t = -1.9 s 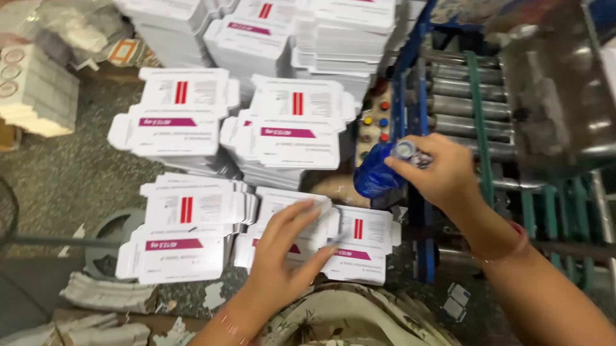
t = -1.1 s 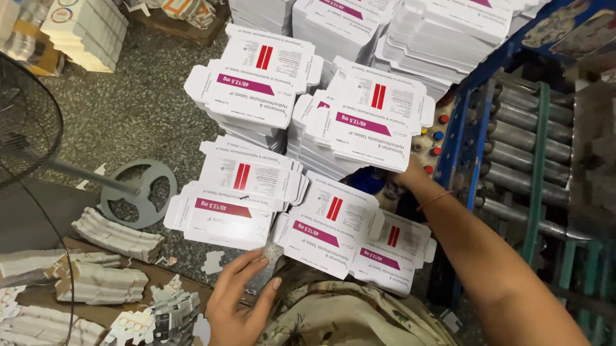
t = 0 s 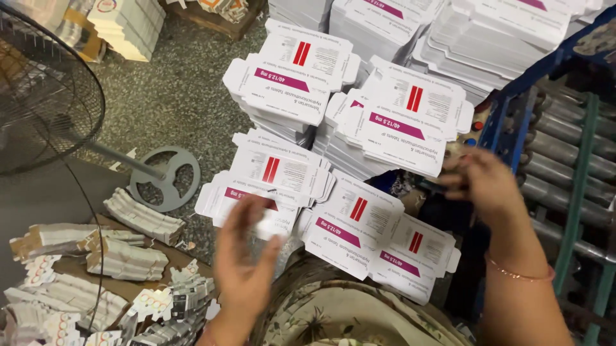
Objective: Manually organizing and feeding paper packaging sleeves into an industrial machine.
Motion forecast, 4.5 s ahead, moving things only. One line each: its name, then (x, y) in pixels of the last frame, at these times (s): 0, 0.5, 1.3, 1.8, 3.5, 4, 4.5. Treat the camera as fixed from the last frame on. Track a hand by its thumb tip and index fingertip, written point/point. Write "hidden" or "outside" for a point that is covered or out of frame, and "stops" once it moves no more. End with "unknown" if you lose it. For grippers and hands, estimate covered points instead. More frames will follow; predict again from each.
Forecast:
bundle of white printed carton sleeves: (408, 115) (405, 125) (393, 150) (428, 185) (394, 246) (342, 250) (366, 240)
left hand: (279, 238)/(245, 200) (381, 161)/(332, 135) (382, 176)/(372, 160) (367, 242)/(340, 187) (395, 274)/(374, 231) unknown
right hand: (466, 162)/(455, 152) (486, 95)/(450, 98) (421, 108)/(431, 123) (480, 219)/(486, 141) (403, 272)/(452, 197) (453, 283)/(394, 260) (441, 282)/(405, 246)

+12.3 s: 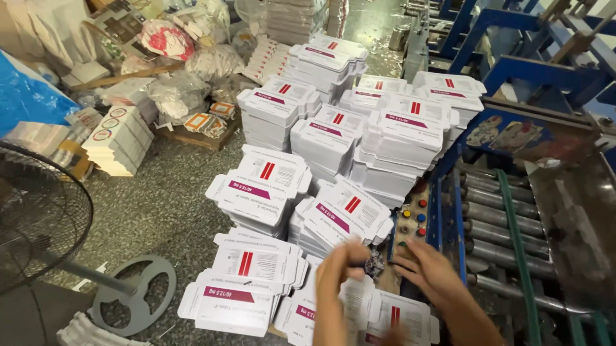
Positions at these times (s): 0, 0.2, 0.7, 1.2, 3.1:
bundle of white printed carton sleeves: (345, 213) (343, 216) (371, 235) (351, 312) (366, 290)
left hand: (392, 335)/(341, 272) (357, 303)/(326, 264) (306, 306)/(281, 263) (367, 279)/(335, 240) (320, 327)/(294, 282)
right hand: (413, 240)/(405, 241) (391, 223)/(379, 229) (433, 238)/(422, 236) (431, 286)/(416, 265) (402, 317)/(395, 295)

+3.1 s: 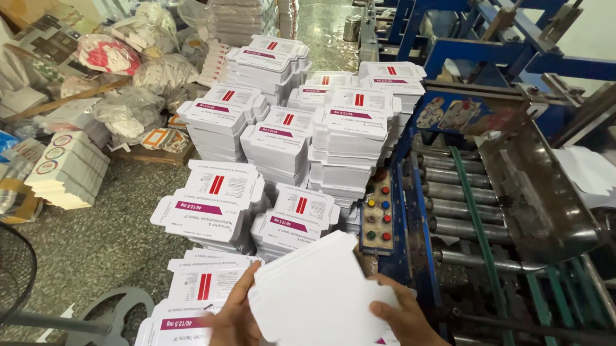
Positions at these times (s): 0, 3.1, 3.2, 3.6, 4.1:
bundle of white printed carton sleeves: (318, 293) (608, 169) (608, 171) (609, 174) outside
right hand: (374, 305)/(369, 283) (565, 201)/outside (571, 197)/outside (589, 192)/outside (571, 247)/(604, 242)

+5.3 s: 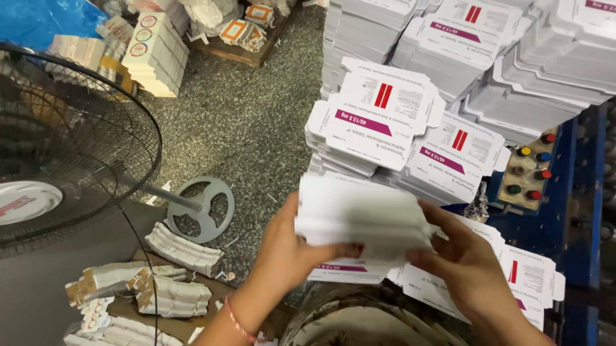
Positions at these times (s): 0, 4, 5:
bundle of white printed carton sleeves: (361, 219) outside outside
right hand: (415, 256)/(422, 207) outside outside

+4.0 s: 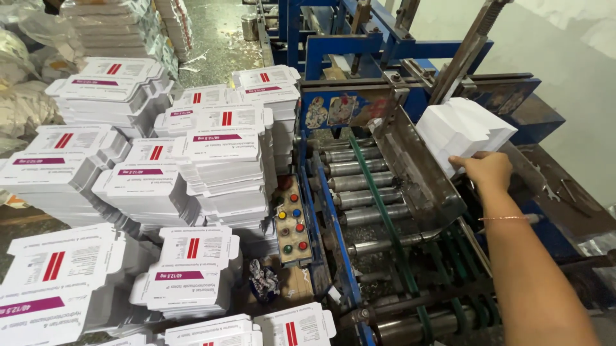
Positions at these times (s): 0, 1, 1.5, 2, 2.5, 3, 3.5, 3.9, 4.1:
bundle of white printed carton sleeves: (466, 128) (406, 153) (406, 153) (406, 153) hidden hidden hidden hidden hidden
bundle of white printed carton sleeves: (46, 284) (46, 284) (46, 284) (46, 284) (46, 284) (47, 288) (39, 290) (31, 297) (39, 291)
right hand: (451, 159)/(471, 159) (404, 265)/(410, 265) (409, 261)/(418, 261) (407, 259)/(418, 266) (219, 308)/(218, 298) (112, 230)/(146, 220) (101, 235)/(134, 230) (93, 233)/(134, 227) (88, 234)/(129, 226)

